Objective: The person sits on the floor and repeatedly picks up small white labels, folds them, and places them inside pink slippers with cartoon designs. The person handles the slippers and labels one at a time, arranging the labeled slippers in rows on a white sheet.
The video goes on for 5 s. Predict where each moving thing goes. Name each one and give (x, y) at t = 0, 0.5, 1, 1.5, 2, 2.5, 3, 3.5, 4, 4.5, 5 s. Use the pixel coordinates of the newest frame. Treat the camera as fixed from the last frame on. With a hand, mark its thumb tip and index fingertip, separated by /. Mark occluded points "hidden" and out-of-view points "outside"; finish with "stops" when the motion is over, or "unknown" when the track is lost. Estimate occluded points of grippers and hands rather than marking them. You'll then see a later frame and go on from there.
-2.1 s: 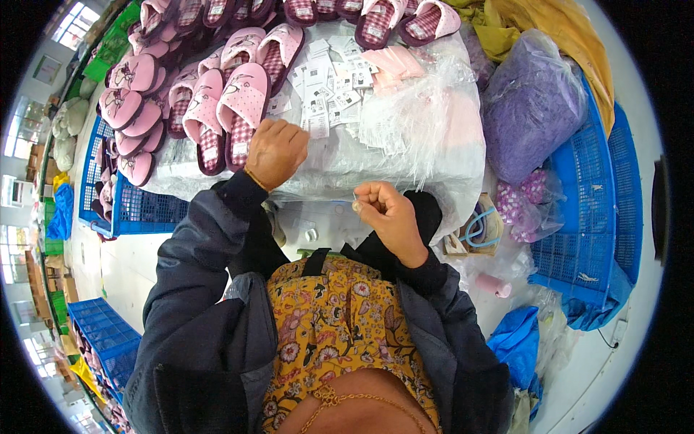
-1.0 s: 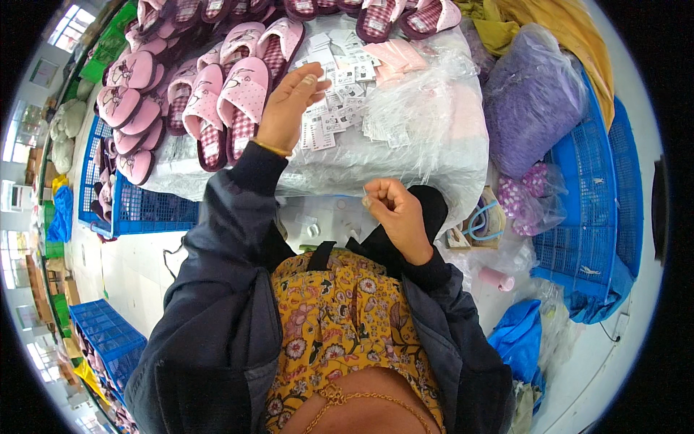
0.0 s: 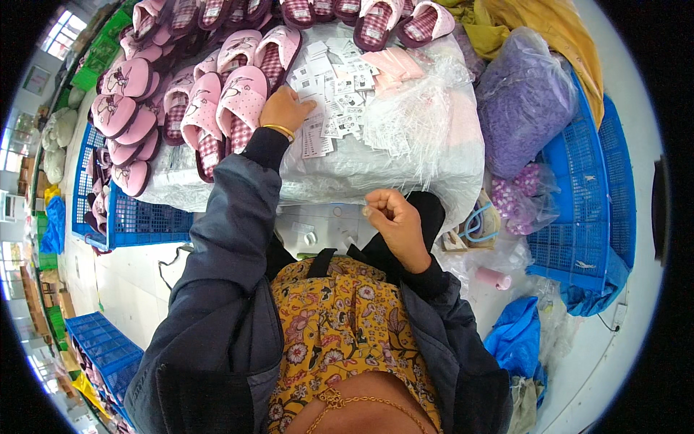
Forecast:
white printed label with QR code: hidden hidden hidden hidden (292, 51) (327, 164) (314, 190) (315, 196) (316, 199) (328, 201) (329, 210)
left hand: (316, 104)/(295, 104) (321, 101)/(295, 96) (321, 102)/(298, 100) (325, 98)/(297, 98) (304, 81)/(292, 82) (318, 190)/(315, 170) (309, 198)/(311, 184) (312, 202)/(313, 186) (313, 184)/(317, 183) (317, 198)/(313, 192) (321, 200)/(323, 202)
right hand: (366, 211)/(368, 200) (366, 214)/(368, 203) (358, 216)/(360, 205) (362, 221)/(365, 209) (371, 213)/(372, 206) (335, 161)/(339, 154) (325, 191)/(327, 181) (330, 196)/(332, 189) (334, 197)/(339, 180) (334, 199)/(339, 181) (330, 209)/(333, 199)

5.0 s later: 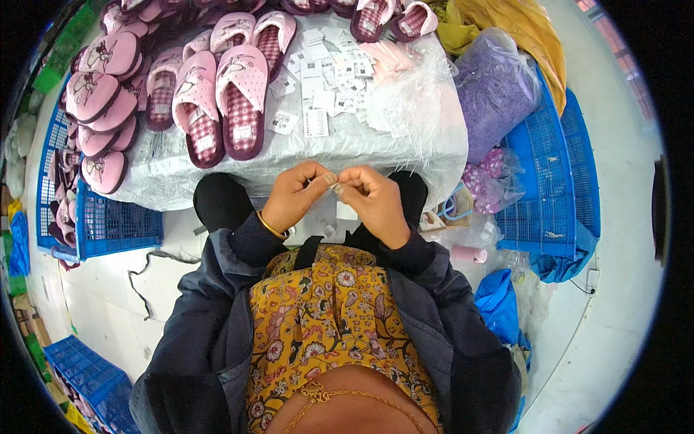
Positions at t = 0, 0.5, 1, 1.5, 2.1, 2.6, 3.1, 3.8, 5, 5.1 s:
white printed label with QR code: (337, 190) (332, 203) (335, 185) (341, 183) (345, 186) (339, 189) (341, 187) (348, 178) (351, 169) (352, 169)
small white label: hidden hidden hidden hidden hidden hidden (346, 87) (332, 67) (356, 133) (356, 133)
left hand: (329, 181)/(329, 183) (333, 182)/(329, 182) (355, 128)/(356, 117) (364, 93)/(361, 79) (350, 81)/(337, 82) (344, 88)/(330, 87) (342, 66)/(329, 66) (313, 60)/(310, 57) (347, 140)/(344, 135) (348, 140)/(344, 135)
right hand: (339, 189)/(340, 180) (340, 193)/(343, 186) (352, 188)/(354, 183) (360, 190)/(362, 186) (364, 191)/(366, 187) (359, 192)/(360, 188) (359, 192)/(362, 189) (362, 178)/(364, 170) (354, 155)/(361, 130) (355, 154)/(362, 130)

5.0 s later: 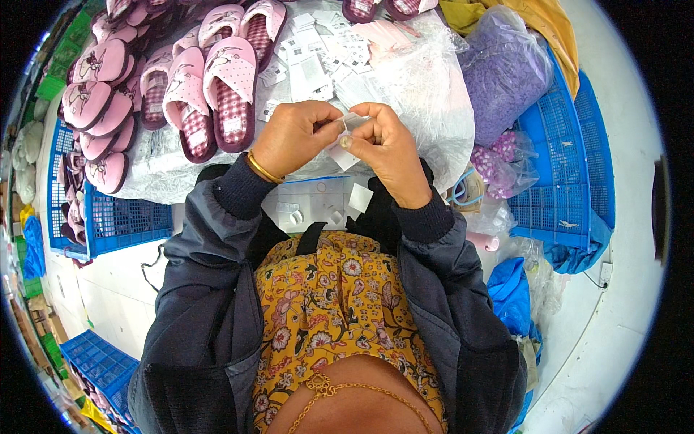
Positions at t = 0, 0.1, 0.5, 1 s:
white printed label with QR code: (344, 156) (344, 156) (345, 158) (335, 184)
small white label: (347, 118) (348, 118) (349, 126) (342, 165)
left hand: (338, 126)/(335, 121) (339, 126)/(336, 121) (337, 132)/(337, 125) (336, 154)/(337, 157)
right hand: (346, 142)/(353, 114) (347, 141)/(354, 115) (347, 142)/(354, 123) (340, 174)/(347, 162)

